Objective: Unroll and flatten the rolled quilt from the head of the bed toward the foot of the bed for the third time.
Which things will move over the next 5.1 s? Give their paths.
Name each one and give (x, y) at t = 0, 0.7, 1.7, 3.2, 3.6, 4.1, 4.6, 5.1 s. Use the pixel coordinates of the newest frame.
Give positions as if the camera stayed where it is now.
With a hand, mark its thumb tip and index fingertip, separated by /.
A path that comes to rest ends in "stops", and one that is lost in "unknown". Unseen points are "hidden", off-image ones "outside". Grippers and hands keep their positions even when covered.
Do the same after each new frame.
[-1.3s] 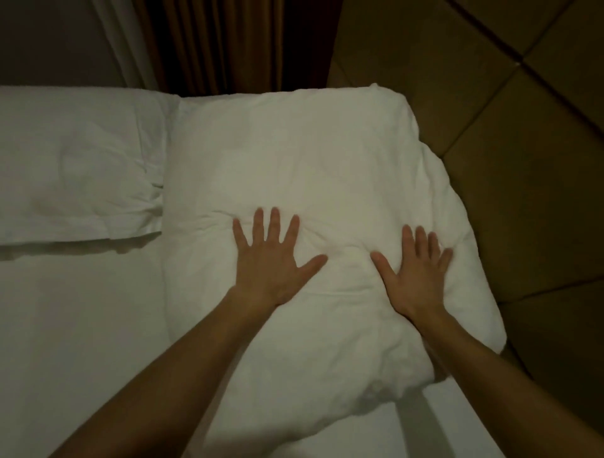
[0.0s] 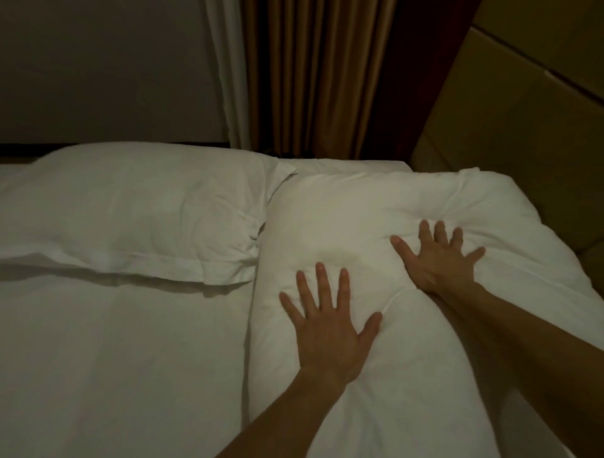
white pillow: (142, 210) (142, 210) (135, 213) (111, 269) (87, 270) outside hidden outside
left hand: (378, 310)/(342, 276) (161, 224)/(133, 203) (93, 208)/(79, 222) (93, 279)/(80, 275) (44, 267)/(45, 292) outside unknown
right hand: (397, 237)/(426, 221) (194, 201)/(241, 191) (174, 213)/(216, 220) (110, 284)/(155, 278) (75, 277)/(140, 282) outside/(3, 250) unknown

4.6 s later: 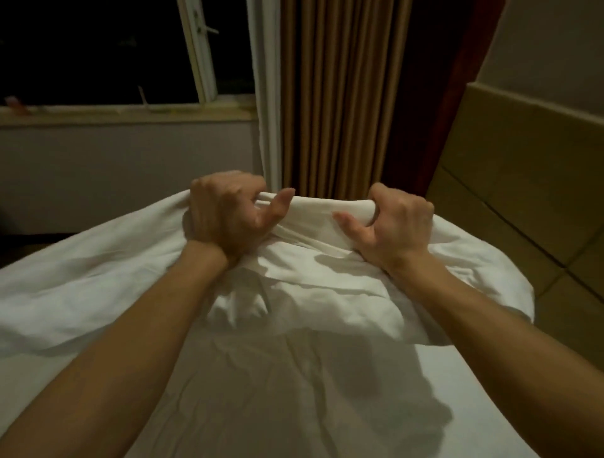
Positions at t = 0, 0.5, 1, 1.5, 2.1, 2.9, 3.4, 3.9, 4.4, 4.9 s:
white pillow: (278, 274) (500, 304) (453, 334) (432, 318) (475, 310) (499, 362) (501, 368) (469, 363) (468, 350) (468, 350)
left hand: (286, 180)/(252, 207) (493, 260)/(449, 272) (432, 325)/(406, 323) (393, 277)/(364, 282) (471, 241)/(448, 243) (516, 362)/(450, 336) (490, 333)/(448, 329) (459, 325)/(420, 320) (486, 284)/(462, 263) (477, 312)/(450, 291)
right hand: (336, 200)/(374, 217) (543, 293)/(564, 310) (475, 338)/(494, 351) (452, 292)/(475, 294) (524, 291)/(545, 299) (569, 376)/(582, 359) (561, 357)/(569, 358) (519, 361)/(533, 355) (504, 293)/(500, 275) (496, 323)/(490, 304)

